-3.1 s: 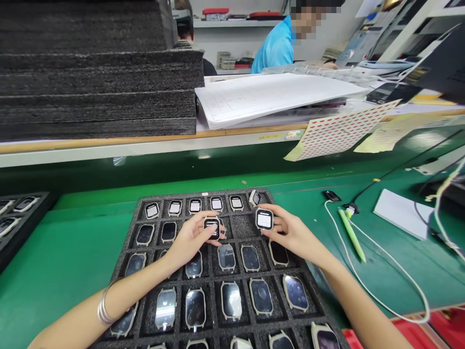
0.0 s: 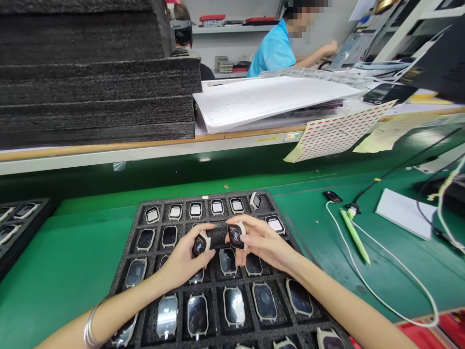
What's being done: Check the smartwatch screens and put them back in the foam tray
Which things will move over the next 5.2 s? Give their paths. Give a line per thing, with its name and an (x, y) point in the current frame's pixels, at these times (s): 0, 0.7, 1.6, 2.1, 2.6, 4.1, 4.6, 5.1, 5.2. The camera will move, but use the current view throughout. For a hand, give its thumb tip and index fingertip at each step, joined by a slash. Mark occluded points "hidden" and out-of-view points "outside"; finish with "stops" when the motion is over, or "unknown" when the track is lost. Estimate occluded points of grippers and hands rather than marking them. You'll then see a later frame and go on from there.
silver square smartwatch: (201, 244) (197, 244) (195, 241) (205, 238) (205, 237) (204, 233) (218, 230) (222, 233) hidden
silver square smartwatch: (236, 236) (235, 236) (236, 235) (233, 232) (235, 231) (245, 226) (247, 228) (246, 224) (246, 224)
left hand: (212, 251)/(215, 229) (209, 247)/(213, 227) (208, 245)/(211, 225) (208, 239)/(210, 216) (203, 239)/(210, 218) (210, 231)/(211, 216) (224, 241)/(226, 216) (193, 237)/(187, 228) (175, 233)/(171, 234)
right hand: (241, 237)/(227, 222) (239, 237)/(228, 223) (239, 237)/(228, 223) (237, 234)/(224, 215) (235, 235)/(225, 216) (245, 233)/(238, 215) (259, 244)/(250, 226) (217, 237)/(210, 233) (204, 233)/(198, 234)

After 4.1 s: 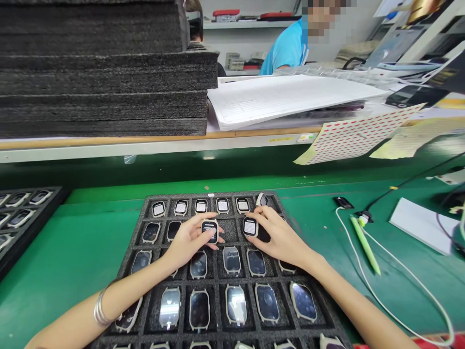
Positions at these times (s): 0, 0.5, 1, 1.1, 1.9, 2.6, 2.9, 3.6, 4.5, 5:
silver square smartwatch: (210, 231) (224, 228) (228, 229) stops
silver square smartwatch: hidden hidden (203, 231) (202, 231) (229, 239) (222, 237) (226, 241) stops
silver square smartwatch: (174, 230) (174, 230) (177, 229) (178, 229) (185, 228) (193, 239) (193, 245) (192, 244) (190, 241) (190, 241)
left hand: (217, 229)/(218, 214) (229, 240)/(232, 215) (198, 234)/(193, 225) (180, 229)/(177, 230) (190, 218)/(198, 213) (204, 246)/(204, 226) (205, 251)/(207, 231) (204, 250)/(206, 231) (199, 248)/(204, 232) (200, 247)/(203, 229)
right hand: (251, 234)/(245, 215) (265, 246)/(257, 227) (223, 235)/(216, 231) (209, 230)/(203, 232) (220, 223)/(222, 225) (224, 240)/(214, 223) (231, 237)/(213, 223) (229, 242)/(214, 230) stops

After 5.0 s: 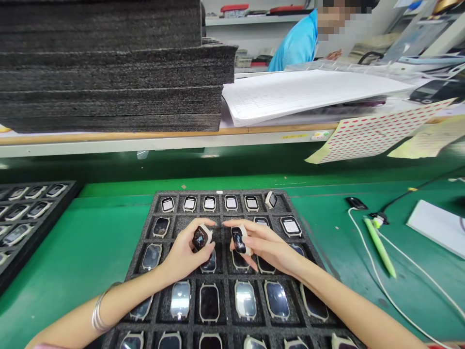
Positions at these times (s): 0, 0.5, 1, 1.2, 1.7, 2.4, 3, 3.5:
silver square smartwatch: (239, 239) (238, 233) (238, 237) (238, 238) (236, 243) (213, 221) stops
silver square smartwatch: (201, 237) (208, 233) (210, 236) (210, 238) (204, 229) (201, 230) (187, 221) (185, 209)
silver square smartwatch: (161, 227) (161, 227) (161, 227) (161, 227) (161, 227) (161, 227) (163, 219) (164, 212)
left hand: (211, 243)/(214, 225) (211, 237)/(213, 218) (210, 239)/(215, 220) (211, 240)/(216, 221) (207, 232)/(208, 214) (205, 227)/(207, 212) (192, 232)/(196, 211) (164, 213)/(159, 217)
right hand: (242, 238)/(225, 223) (242, 233)/(228, 220) (240, 239)/(226, 216) (238, 238)/(226, 217) (235, 258)/(225, 222) (212, 229)/(207, 212) (221, 338)/(229, 326) (239, 334)/(238, 325)

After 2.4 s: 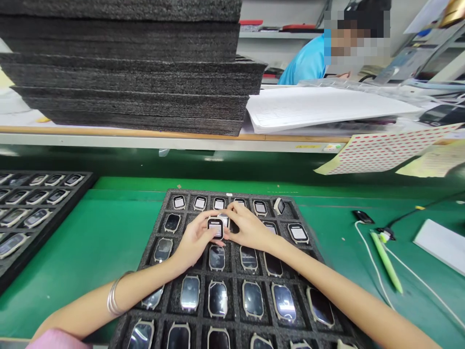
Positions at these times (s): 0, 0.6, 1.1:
silver square smartwatch: (215, 229) (199, 219) (197, 208)
silver square smartwatch: (171, 223) (174, 215) (177, 209)
left hand: (220, 225)/(221, 213) (204, 230)/(208, 210) (178, 210)/(173, 214)
right hand: (223, 230)/(218, 213) (229, 336)/(237, 324) (248, 332)/(248, 323)

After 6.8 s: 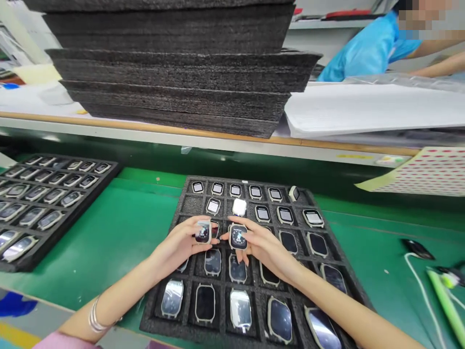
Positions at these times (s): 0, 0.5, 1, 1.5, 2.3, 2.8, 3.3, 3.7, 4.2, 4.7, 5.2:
silver square smartwatch: (203, 231) (210, 234) (182, 216) (181, 213) (188, 227) (194, 232) (194, 236) (196, 237) stops
silver square smartwatch: (238, 237) (240, 240) (223, 222) (193, 200) stops
silver square smartwatch: (214, 230) (214, 230) (214, 230) (214, 230) (223, 232) (239, 228) (240, 246) (239, 248) (238, 249) stops
left hand: (204, 226)/(211, 218) (208, 241)/(214, 221) (191, 215)/(189, 203) (181, 208)/(186, 200) (200, 228)/(199, 215) (204, 236)/(203, 218) (204, 239)/(204, 222) (206, 243)/(207, 225) stops
right hand: (242, 233)/(229, 217) (239, 241)/(231, 218) (219, 234)/(215, 209) (192, 206)/(193, 196) (212, 234)/(213, 233) (243, 225)/(233, 211) (246, 244)/(231, 229) (245, 247)/(230, 232) (244, 247)/(229, 233) (242, 246)/(228, 233) (240, 248)/(226, 233)

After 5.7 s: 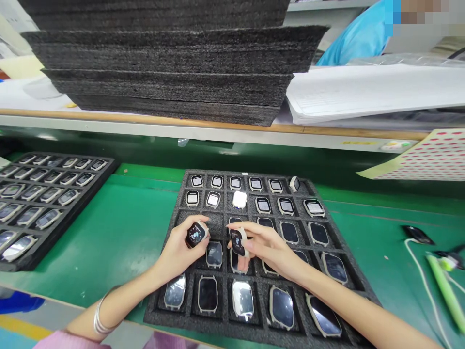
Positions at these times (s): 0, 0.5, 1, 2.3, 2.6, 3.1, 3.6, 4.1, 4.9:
silver square smartwatch: (196, 234) (208, 229) (208, 230) (187, 221) (193, 225) (194, 227) stops
silver square smartwatch: (238, 241) (239, 235) (240, 238) (213, 222) stops
silver square smartwatch: (234, 221) hidden hidden (233, 227) (237, 224) (243, 227) (243, 234) stops
left hand: (207, 237)/(209, 219) (209, 237)/(211, 217) (208, 237)/(212, 217) (200, 223)/(198, 209) (204, 226)/(201, 209) (206, 231)/(203, 211) (205, 232)/(204, 214) (204, 235)/(207, 218) (202, 233)/(204, 213)
right hand: (243, 241)/(228, 225) (241, 237)/(231, 220) (242, 240)/(231, 215) (232, 225)/(234, 220) (230, 224)/(234, 225) (247, 228)/(236, 213) (249, 234)/(232, 216) (245, 239)/(229, 222) (243, 238)/(229, 220)

